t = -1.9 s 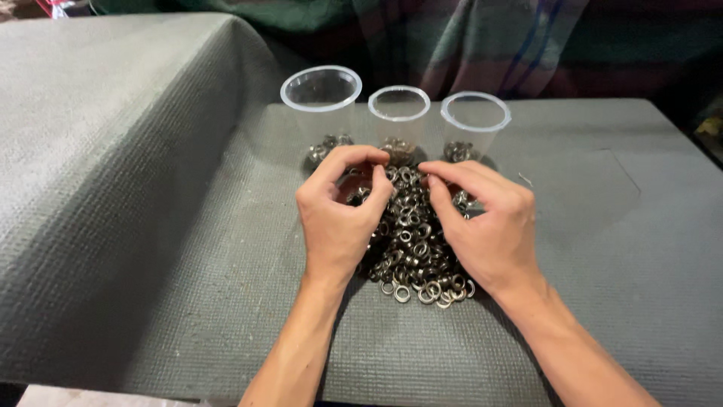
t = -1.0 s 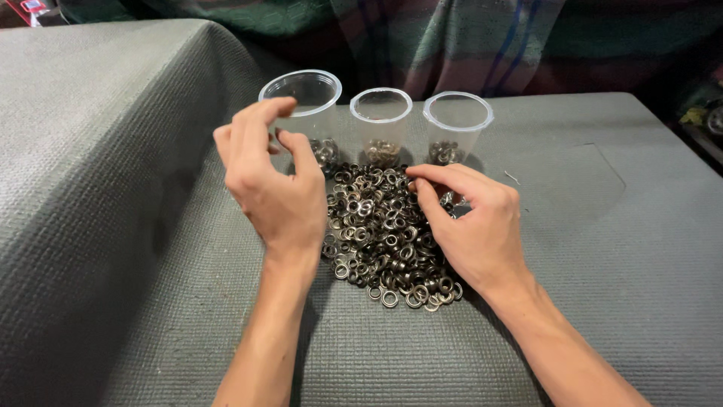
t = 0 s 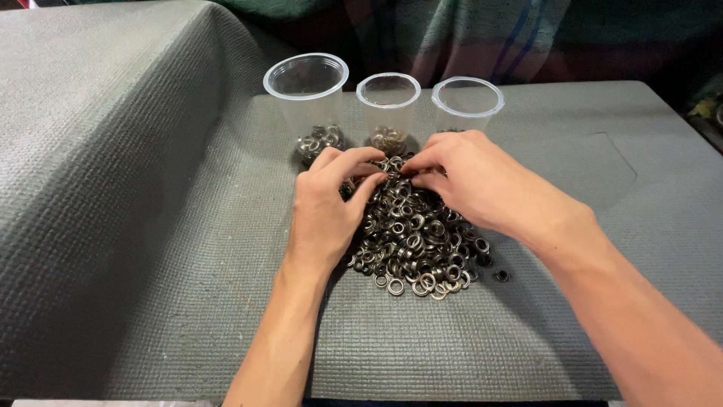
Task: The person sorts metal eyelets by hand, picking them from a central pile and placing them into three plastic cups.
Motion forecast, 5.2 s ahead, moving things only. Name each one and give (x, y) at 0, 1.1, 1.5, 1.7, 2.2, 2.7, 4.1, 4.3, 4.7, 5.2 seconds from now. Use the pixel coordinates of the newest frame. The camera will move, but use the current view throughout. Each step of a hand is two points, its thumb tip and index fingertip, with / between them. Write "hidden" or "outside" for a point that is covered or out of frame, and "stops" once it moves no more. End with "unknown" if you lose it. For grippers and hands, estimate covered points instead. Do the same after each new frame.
left hand: (383, 178)/(384, 158) (409, 159)/(410, 153) (395, 157)/(398, 140) (402, 160)/(402, 145) (393, 157)/(392, 145) (394, 160)/(392, 147) (360, 146)/(347, 136) (357, 146)/(347, 136) (359, 147)/(349, 137) (389, 156)/(389, 145)
right hand: (416, 179)/(402, 177) (411, 166)/(406, 146) (409, 161)/(408, 139) (413, 158)/(410, 141) (418, 158)/(414, 142) (468, 96)/(466, 91) (418, 112)/(401, 94) (409, 151)/(394, 145) (407, 177)/(394, 175) (404, 158)/(397, 155)

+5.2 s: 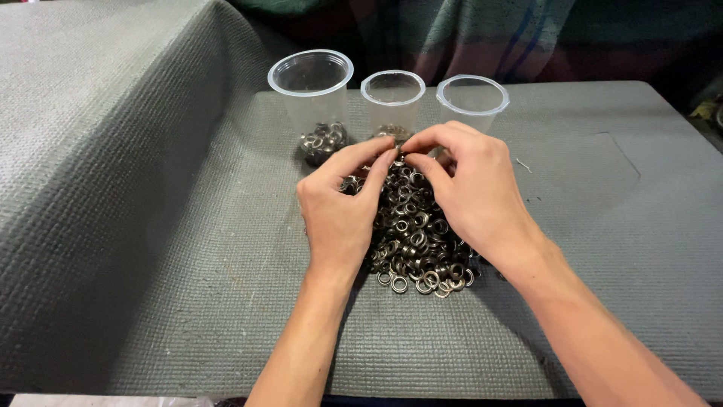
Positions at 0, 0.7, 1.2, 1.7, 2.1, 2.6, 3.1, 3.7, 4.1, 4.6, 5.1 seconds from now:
left hand: (393, 154)/(394, 143) (396, 160)/(399, 149) (395, 160)/(398, 149) (398, 160)/(397, 146) (397, 162)/(404, 152) (392, 156)/(393, 146) (392, 158)/(392, 142) (397, 164)/(405, 151) (389, 157)/(386, 134) (385, 154)/(381, 135) (390, 154)/(376, 138)
right hand: (408, 156)/(401, 153) (403, 160)/(403, 154) (405, 159)/(405, 152) (407, 158)/(413, 138) (407, 152)/(406, 138) (416, 147)/(410, 136) (412, 158)/(403, 145) (408, 160)/(404, 154) (417, 91)/(410, 94) (415, 95)/(401, 92) (390, 161)/(388, 142)

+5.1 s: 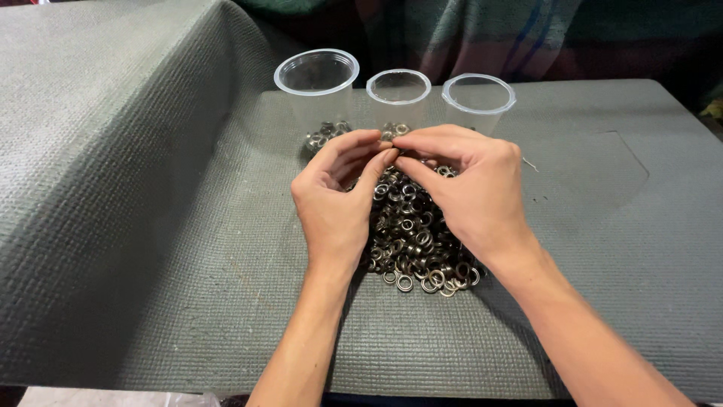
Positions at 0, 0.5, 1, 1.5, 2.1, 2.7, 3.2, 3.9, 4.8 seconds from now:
dark metal eyelet: (396, 150) (400, 147) (401, 148) (400, 147) (422, 129) hidden hidden hidden hidden
gunmetal eyelet ring: hidden hidden (394, 142) (393, 139) (380, 143) (377, 143) hidden hidden hidden
left hand: (395, 153)/(381, 136) (395, 152)/(382, 139) (397, 153)/(386, 142) (396, 154)/(385, 136) (375, 149)/(376, 143) (377, 151)/(384, 129) (344, 119)/(320, 70) (357, 124)/(348, 84) (380, 166)/(390, 146)
right hand: (394, 159)/(393, 140) (398, 158)/(397, 139) (401, 159)/(402, 139) (399, 157)/(398, 138) (418, 138)/(423, 122) (484, 97)/(468, 88) (407, 172)/(398, 165) (413, 174)/(402, 176) (402, 193)/(391, 191)

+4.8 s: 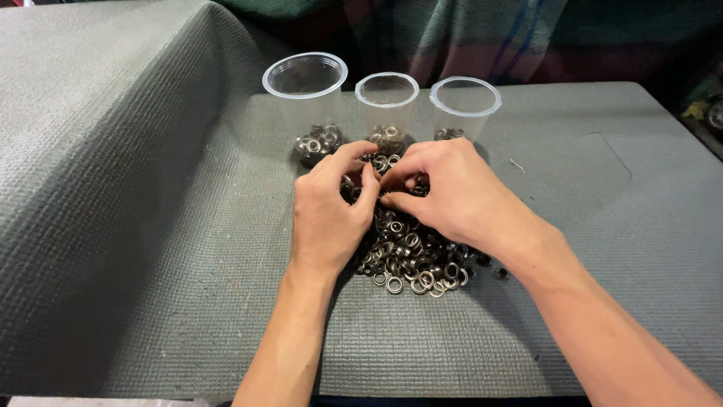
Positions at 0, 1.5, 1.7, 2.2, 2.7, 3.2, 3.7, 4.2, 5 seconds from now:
small black metal eyelet: hidden hidden hidden hidden hidden (387, 170) (399, 157) (399, 149) (420, 130)
left hand: (369, 169)/(379, 149) (381, 160)/(384, 144) (384, 158)/(385, 146) (350, 125)/(337, 90) (324, 121)/(315, 90) (375, 162)/(386, 150) (390, 170)/(402, 145) (384, 159)/(387, 148) (380, 161)/(379, 150)
right hand: (391, 196)/(380, 194) (393, 158)/(390, 139) (389, 162)/(388, 140) (410, 151)/(399, 141) (391, 180)/(385, 174) (392, 179)/(387, 171) (401, 163)/(400, 147) (407, 154)/(403, 138) (420, 137)/(424, 112)

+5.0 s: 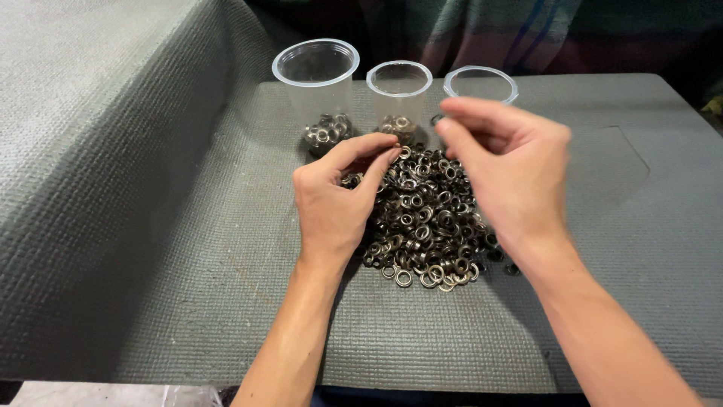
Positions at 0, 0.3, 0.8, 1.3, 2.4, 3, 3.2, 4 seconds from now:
small black metal eyelet: (437, 120) (492, 89) hidden hidden hidden hidden hidden hidden
left hand: (394, 151)/(394, 140) (393, 150)/(395, 142) (400, 142)/(394, 109) (361, 96)/(334, 51) (418, 169)/(420, 167) (428, 174)/(427, 168) (427, 169)/(423, 164) (421, 164)/(425, 160)
right hand: (437, 127)/(441, 102) (502, 88)/(497, 82) (498, 88)/(484, 73) (436, 158)/(422, 150) (437, 156)/(427, 145) (435, 161)/(424, 151) (435, 159)/(422, 150) (427, 173)/(421, 148)

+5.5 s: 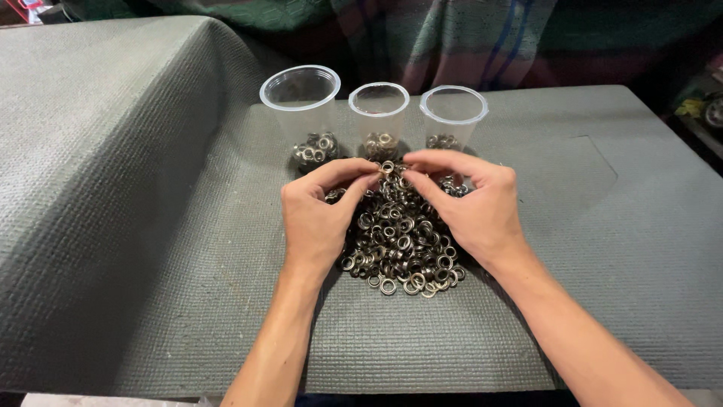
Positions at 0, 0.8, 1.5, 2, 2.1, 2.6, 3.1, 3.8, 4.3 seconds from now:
small silver eyelet: hidden hidden hidden (366, 187) (364, 190) (375, 149) (384, 103) hidden hidden
left hand: (377, 175)/(377, 164) (365, 166)/(358, 146) (306, 152)/(313, 144) (292, 177)/(297, 176) (293, 177)/(298, 175) (301, 179)/(303, 177) (302, 180)/(304, 177) (312, 179)/(313, 175) (324, 174)/(329, 169)
right hand: (404, 174)/(402, 159) (402, 139)/(370, 129) (399, 121)/(373, 99) (378, 192)/(365, 189) (375, 193)/(360, 187) (383, 154)/(373, 152) (392, 110)/(381, 104) (388, 143)/(377, 146) (397, 187)/(383, 184)

